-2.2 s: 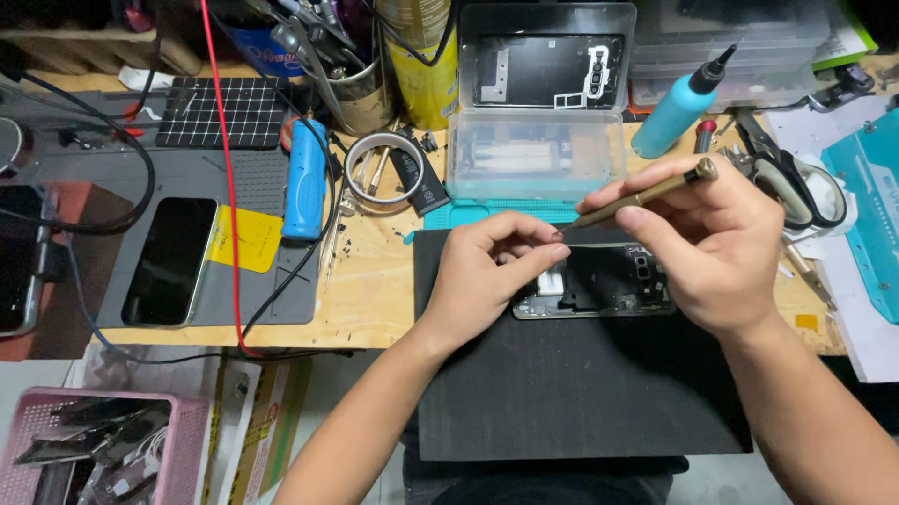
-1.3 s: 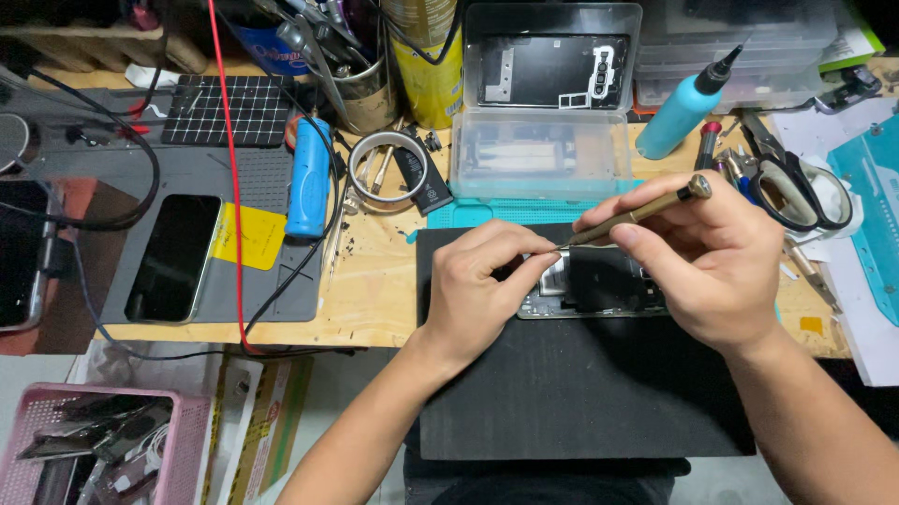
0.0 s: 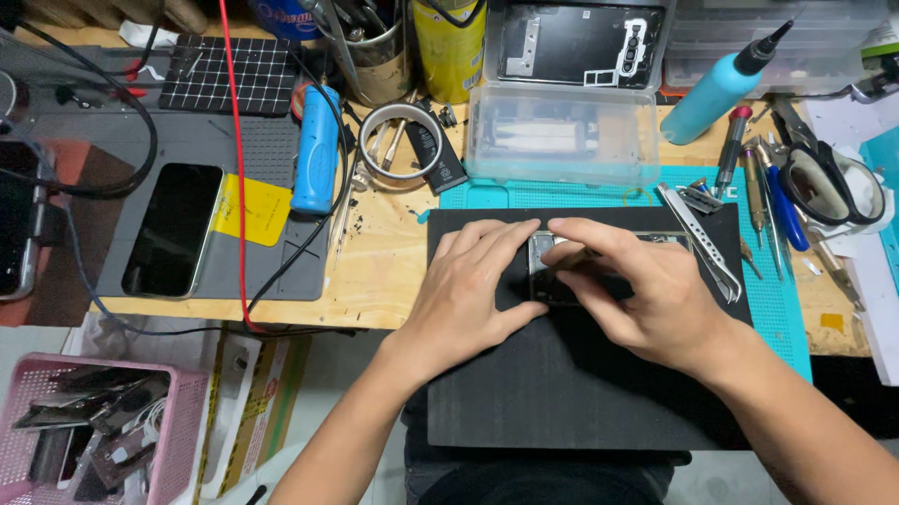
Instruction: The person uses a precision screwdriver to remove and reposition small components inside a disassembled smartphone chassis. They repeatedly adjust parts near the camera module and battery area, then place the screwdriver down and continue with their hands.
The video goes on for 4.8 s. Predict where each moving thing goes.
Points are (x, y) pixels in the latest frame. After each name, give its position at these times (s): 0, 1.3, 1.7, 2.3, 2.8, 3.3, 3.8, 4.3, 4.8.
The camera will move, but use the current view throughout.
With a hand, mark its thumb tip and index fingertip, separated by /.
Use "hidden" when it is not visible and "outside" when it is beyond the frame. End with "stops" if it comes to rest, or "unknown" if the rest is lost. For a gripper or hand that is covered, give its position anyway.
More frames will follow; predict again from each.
bronze precision screwdriver: (567, 257) (560, 259) (554, 263) (549, 255) (543, 254) (702, 141) (668, 127) (699, 206) (698, 228)
opened smartphone chassis: (608, 268) (608, 268) (608, 268) (608, 268) (608, 268) (584, 270) (542, 266) (528, 266) (528, 266)
left hand: (538, 313)/(536, 220) (531, 306)/(533, 245) (530, 301)/(530, 239) (529, 301)/(519, 209) (529, 302)/(519, 204) (527, 309)/(540, 206) (537, 275)/(528, 202) (593, 244)/(592, 232) (587, 250)/(587, 239)
right hand: (567, 277)/(560, 222) (547, 269)/(541, 228) (543, 274)/(529, 232) (549, 267)/(531, 221) (549, 272)/(526, 208) (681, 150)/(688, 125) (648, 142)/(657, 118) (678, 225)/(686, 188) (674, 244)/(685, 209)

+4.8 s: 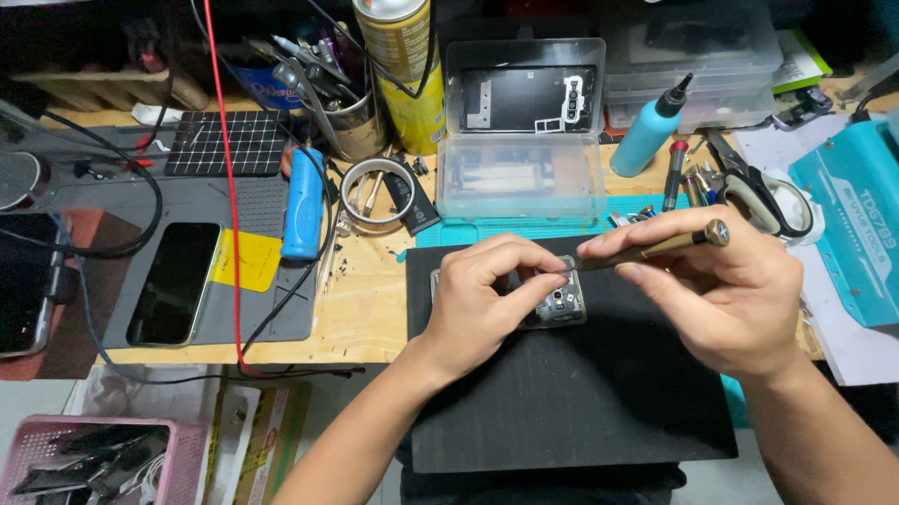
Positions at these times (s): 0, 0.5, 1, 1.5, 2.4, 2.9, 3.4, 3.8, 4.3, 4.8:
bronze precision screwdriver: (650, 250) (628, 264) (570, 294) (551, 297) (543, 290) (547, 287) (544, 281) (610, 203) (612, 147) (639, 164)
left hand: (557, 277)/(556, 266) (555, 311)/(551, 267) (529, 332)/(528, 297) (530, 331)/(532, 302) (523, 327)/(531, 305) (530, 321)/(529, 307) (522, 300)/(528, 289) (532, 298)/(530, 288) (546, 201)/(543, 193) (558, 230)/(549, 199)
right hand: (632, 265)/(635, 234) (614, 282)/(616, 246) (579, 310)/(572, 253) (558, 311)/(548, 260) (549, 309)/(529, 261) (540, 303)/(525, 259) (549, 296)/(537, 257) (604, 223)/(615, 154) (607, 160)/(619, 97) (634, 178)/(677, 98)

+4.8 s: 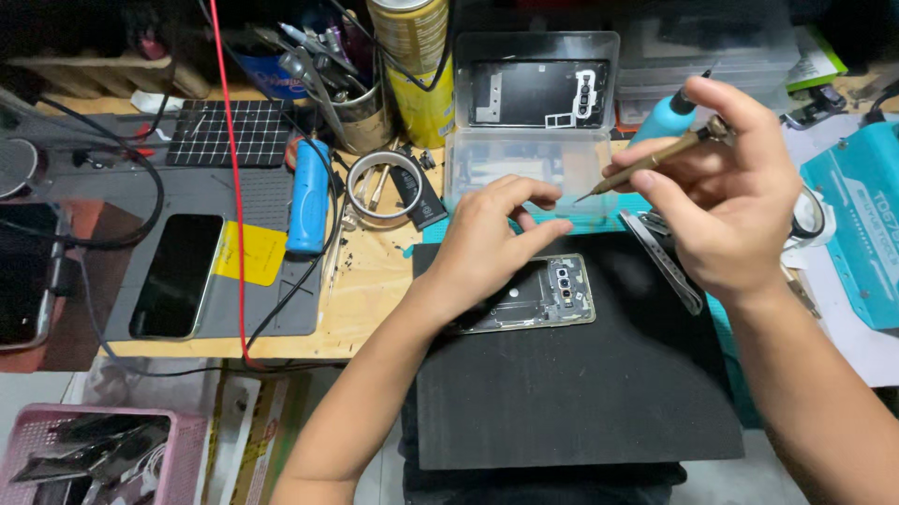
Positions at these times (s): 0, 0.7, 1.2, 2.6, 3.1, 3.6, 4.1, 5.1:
bronze precision screwdriver: (650, 161) (659, 218) (642, 236) (613, 276) (607, 284) (588, 295) (567, 295) (578, 286)
left hand: (565, 226)/(556, 194) (565, 251)/(564, 245) (565, 256)/(561, 250) (542, 330)/(555, 244) (543, 332)/(557, 247) (542, 331)/(554, 247) (541, 327)/(553, 248) (541, 323)/(548, 247)
right hand: (645, 175)/(692, 94) (648, 232)/(700, 153) (628, 253)/(671, 182) (615, 289)/(614, 235) (609, 297)/(610, 243) (590, 312)/(582, 261) (563, 325)/(548, 269) (565, 311)/(558, 257)

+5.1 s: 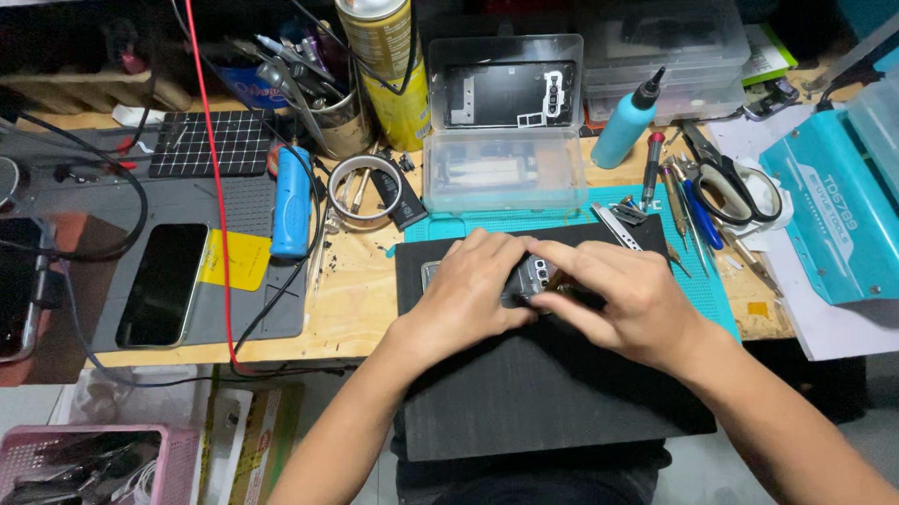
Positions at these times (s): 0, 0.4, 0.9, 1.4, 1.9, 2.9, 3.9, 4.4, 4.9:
bronze precision screwdriver: (558, 278) (546, 284) (543, 286) (545, 284) (600, 261) (591, 265) (575, 265) (573, 255) (571, 258)
left hand: (527, 318)/(529, 243) (525, 317)/(531, 242) (527, 316)/(531, 243) (528, 320)/(533, 241) (535, 331)/(540, 287) (538, 336)/(544, 272) (543, 323)/(538, 232) stops
right hand: (547, 303)/(537, 251) (548, 301)/(528, 258) (546, 304)/(524, 262) (559, 303)/(538, 250) (597, 275)/(610, 211) (588, 278)/(599, 217) (559, 272)/(561, 236) (561, 265)/(558, 222) (562, 268)/(561, 225)

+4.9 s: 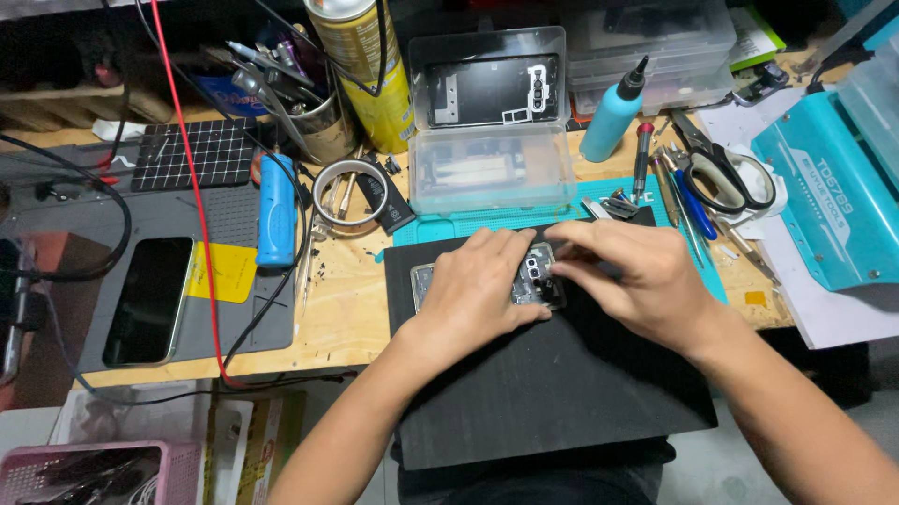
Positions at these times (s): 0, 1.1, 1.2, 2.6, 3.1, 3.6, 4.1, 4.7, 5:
bronze precision screwdriver: (565, 254) (607, 138) (593, 139) (618, 184) (621, 187) (609, 199) (599, 208) (594, 212) (600, 265)
left hand: (543, 317)/(533, 230) (544, 247)/(532, 208) (533, 222)/(527, 177) (552, 236)/(545, 215) (545, 233)/(542, 225) (542, 230)/(538, 223) (545, 243)/(537, 218) (535, 239)/(527, 234) (536, 294)/(534, 274)
right hand: (556, 265)/(553, 222) (606, 150)/(619, 79) (589, 148)/(599, 82) (606, 202)/(644, 118) (607, 206)/(645, 126) (593, 213)/(624, 137) (583, 215)/(606, 149) (586, 224)/(590, 163) (597, 283)/(596, 220)

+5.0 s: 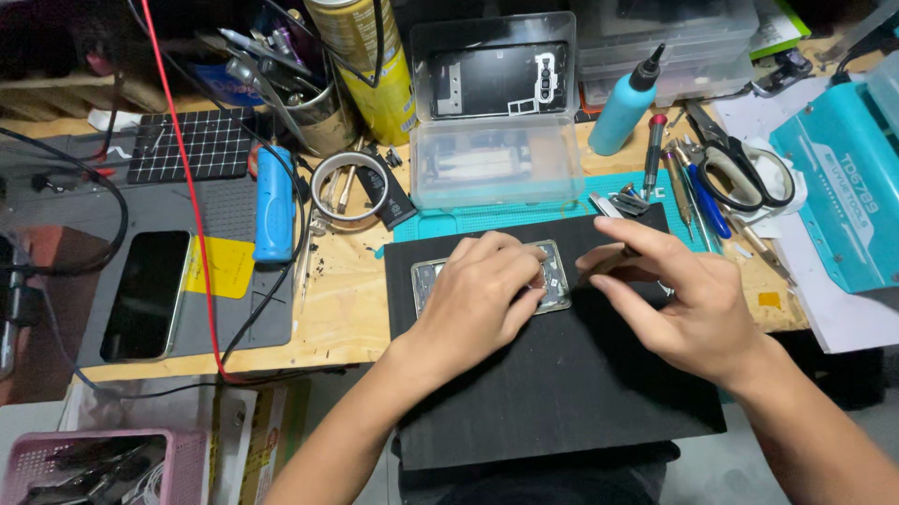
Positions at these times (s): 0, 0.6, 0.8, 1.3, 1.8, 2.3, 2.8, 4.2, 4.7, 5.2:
bronze precision screwdriver: (607, 262) (588, 281) (578, 283) (571, 284) (574, 274) (571, 279) (570, 278) (598, 252) (579, 239) (573, 247)
left hand: (540, 290)/(538, 271) (535, 337)/(532, 325) (536, 334)/(529, 324) (535, 335)/(528, 324) (536, 333)/(530, 324) (539, 331)/(531, 323) (541, 330)/(535, 318) (537, 297)/(530, 290) (507, 263)/(503, 258) (510, 265)/(503, 261)
right hand: (603, 280)/(603, 217) (586, 297)/(578, 236) (581, 302)/(566, 246) (563, 297)/(551, 255) (570, 290)/(559, 246) (573, 291)/(559, 253) (570, 294)/(552, 250) (593, 271)/(599, 205) (567, 260)/(598, 189) (564, 261)/(591, 192)

